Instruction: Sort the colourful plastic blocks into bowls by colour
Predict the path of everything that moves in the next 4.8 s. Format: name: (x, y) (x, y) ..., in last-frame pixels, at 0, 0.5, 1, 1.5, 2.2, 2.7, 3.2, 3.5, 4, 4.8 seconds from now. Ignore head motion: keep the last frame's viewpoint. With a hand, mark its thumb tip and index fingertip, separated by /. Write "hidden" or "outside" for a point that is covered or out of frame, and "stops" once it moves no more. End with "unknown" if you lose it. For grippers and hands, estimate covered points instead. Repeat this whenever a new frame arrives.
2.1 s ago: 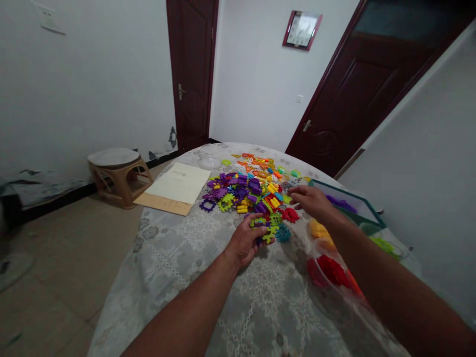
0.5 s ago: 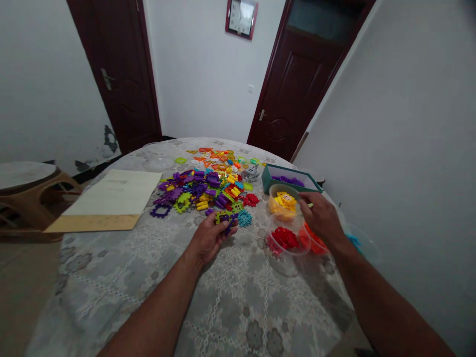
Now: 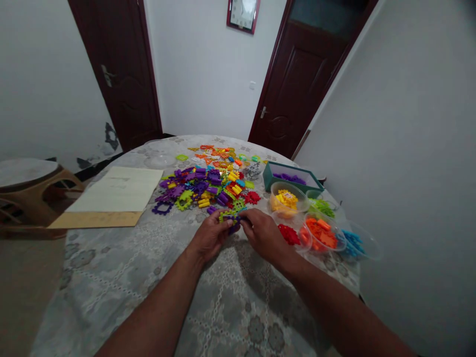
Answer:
purple frame block: (233, 223) (287, 170) hidden hidden hidden hidden hidden hidden hidden hidden
green frame block: (231, 215) (231, 217) (238, 222) (248, 227) (317, 193) hidden hidden hidden hidden hidden
left hand: (235, 221)/(232, 213) (230, 217)/(230, 215) (238, 222)/(239, 218) (245, 229)/(242, 233) (241, 221)/(236, 230) (216, 212)/(217, 219) (166, 193)/(161, 186) (171, 183)/(166, 181) (180, 185)/(173, 185) (197, 207)/(188, 211)
right hand: (242, 223)/(236, 220) (292, 171)/(291, 169) (244, 225)/(241, 223) (258, 224)/(255, 223) (328, 191)/(324, 188) (230, 243)/(225, 226) (220, 238)/(223, 222) (223, 238)/(221, 224) (222, 238)/(221, 226) (219, 238)/(223, 220)

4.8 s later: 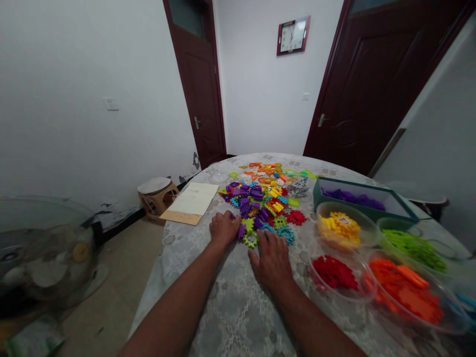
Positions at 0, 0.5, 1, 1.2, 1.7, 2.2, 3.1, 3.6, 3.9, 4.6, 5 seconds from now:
green square frame block: hidden hidden hidden hidden hidden hidden (271, 234) (272, 233) (265, 234) (293, 252) (329, 279)
light purple square block: hidden hidden hidden hidden hidden (257, 240) (251, 231) (249, 231) (249, 234) (249, 228) (252, 229)
green gear block: hidden hidden hidden hidden (257, 226) (251, 226) (244, 222) stops
left hand: (239, 216)/(232, 218) (249, 223)/(239, 221) (256, 224)/(249, 221) (258, 227)/(253, 219) (267, 238)/(263, 231) (258, 238)/(259, 229) (251, 229)/(253, 222) (250, 227)/(256, 219) stops
right hand: (254, 249)/(259, 232) (256, 248)/(258, 235) (257, 248)/(258, 234) (261, 249)/(258, 233) (265, 247)/(265, 228) (266, 249)/(263, 225) (272, 233)/(275, 223) (274, 230)/(274, 225) (269, 232)/(268, 225) (299, 246)/(296, 236) (330, 272)/(322, 266)

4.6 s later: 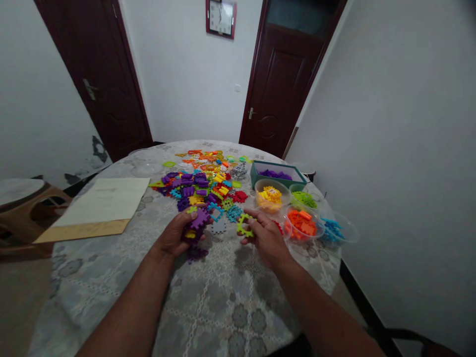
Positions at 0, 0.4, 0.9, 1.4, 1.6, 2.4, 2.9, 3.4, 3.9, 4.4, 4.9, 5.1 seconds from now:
green square frame block: (244, 225) (270, 235) (304, 189) hidden hidden hidden hidden hidden hidden hidden hidden hidden
blue square frame block: (215, 212) (215, 212) (215, 212) (215, 212) (215, 212) (312, 194) (333, 224) hidden hidden hidden hidden hidden
light purple square block: (200, 218) (203, 218) (204, 219) (208, 221) (207, 223) (210, 217) (214, 217) (214, 219) (213, 216) (261, 169) hidden hidden
green gear block: (193, 210) (195, 210) (195, 210) (200, 212) (199, 214) (200, 210) (202, 211) (201, 215) (202, 212) (204, 216) (207, 221) (210, 221)
yellow ridged block: (190, 234) (193, 234) (195, 233) (197, 236) (196, 237) (198, 233) (201, 233) (200, 237) (200, 236) (199, 235) (201, 241) (201, 242)
left hand: (201, 215)/(204, 208) (203, 216)/(205, 208) (205, 216)/(206, 207) (207, 217)/(212, 209) (207, 218)/(212, 209) (210, 216)/(211, 205) (212, 216)/(211, 206) (211, 216)/(213, 209) (205, 209)/(210, 206) (203, 208)/(209, 206) (204, 208)/(214, 215) (205, 210)/(215, 218)
right hand: (249, 219)/(245, 212) (271, 230)/(265, 228) (308, 184)/(304, 182) (281, 200)/(272, 194) (239, 225)/(227, 219) (318, 198)/(314, 188) (346, 213)/(337, 205) (243, 229)/(238, 216) (216, 219)/(218, 209) (263, 173)/(265, 165) (216, 227)/(197, 210) (212, 230)/(199, 211)

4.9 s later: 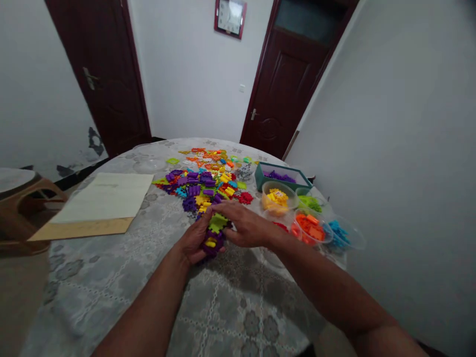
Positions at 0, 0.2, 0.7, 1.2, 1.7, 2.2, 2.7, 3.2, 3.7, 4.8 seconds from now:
green gear block: (218, 222) (220, 223) (290, 191) hidden hidden hidden hidden hidden hidden hidden
purple lattice block: hidden hidden (224, 228) (227, 228) (227, 228) (278, 174) hidden hidden hidden hidden
purple frame block: hidden hidden hidden hidden hidden (213, 247) (213, 247) (251, 208) hidden hidden
grey flat block: hidden hidden hidden hidden hidden (225, 232) (224, 231) (224, 231) (224, 231) (249, 188)
left hand: (214, 209)/(224, 216) (216, 211)/(224, 219) (225, 224)/(228, 213) (225, 225)/(231, 217) (226, 225)/(230, 214) (214, 208)/(226, 213) (213, 208)/(222, 215) (215, 221)/(221, 213) (218, 225)/(222, 212) (222, 230)/(224, 218)
right hand: (227, 229)/(209, 210) (224, 232)/(211, 212) (289, 196)/(289, 186) (279, 199)/(275, 190) (235, 219)/(227, 215) (282, 168)/(282, 162) (218, 240)/(211, 234) (256, 204)/(251, 201) (262, 194)/(258, 190) (251, 189)/(249, 185)

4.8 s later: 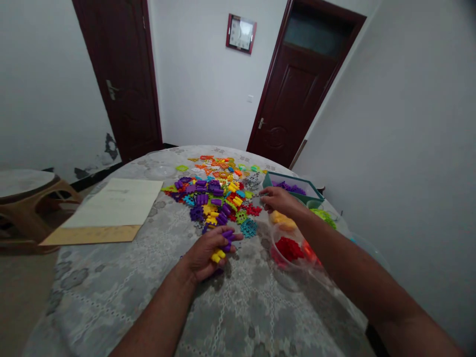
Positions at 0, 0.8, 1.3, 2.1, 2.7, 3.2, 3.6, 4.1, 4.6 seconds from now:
purple ridged block: (228, 235) (231, 234) (253, 237) (303, 187) hidden hidden hidden hidden hidden
purple ridged block: (226, 246) (227, 251) (229, 247) (236, 244) (243, 253) (283, 197) hidden hidden hidden
yellow ridged block: (218, 256) (222, 261) (221, 258) (224, 257) (222, 267) (225, 249) (228, 246) (234, 246) (271, 212)
left hand: (231, 244)/(232, 230) (236, 241)/(240, 226) (234, 243)/(241, 229) (240, 240)/(242, 227) (241, 247)/(245, 233) (226, 230)/(236, 224) (227, 247)/(236, 223) (234, 246)/(239, 222) (233, 233)/(235, 222)
right hand: (261, 200)/(258, 195) (241, 234)/(230, 231) (257, 239)/(252, 232) (303, 187)/(303, 181) (243, 264)/(234, 244) (281, 202)/(278, 198) (296, 198)/(294, 193) (240, 256)/(231, 244) (272, 209)/(269, 205)

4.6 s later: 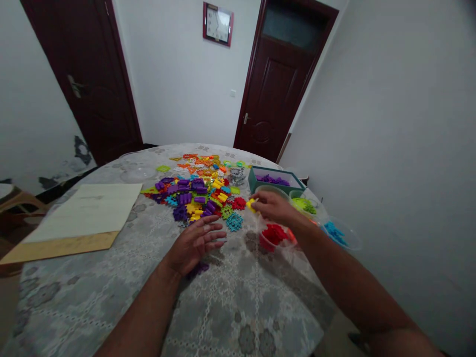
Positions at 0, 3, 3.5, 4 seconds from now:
right hand: (253, 202)/(250, 199) (294, 177)/(296, 176) (292, 182)/(295, 180) (297, 176)/(298, 175)

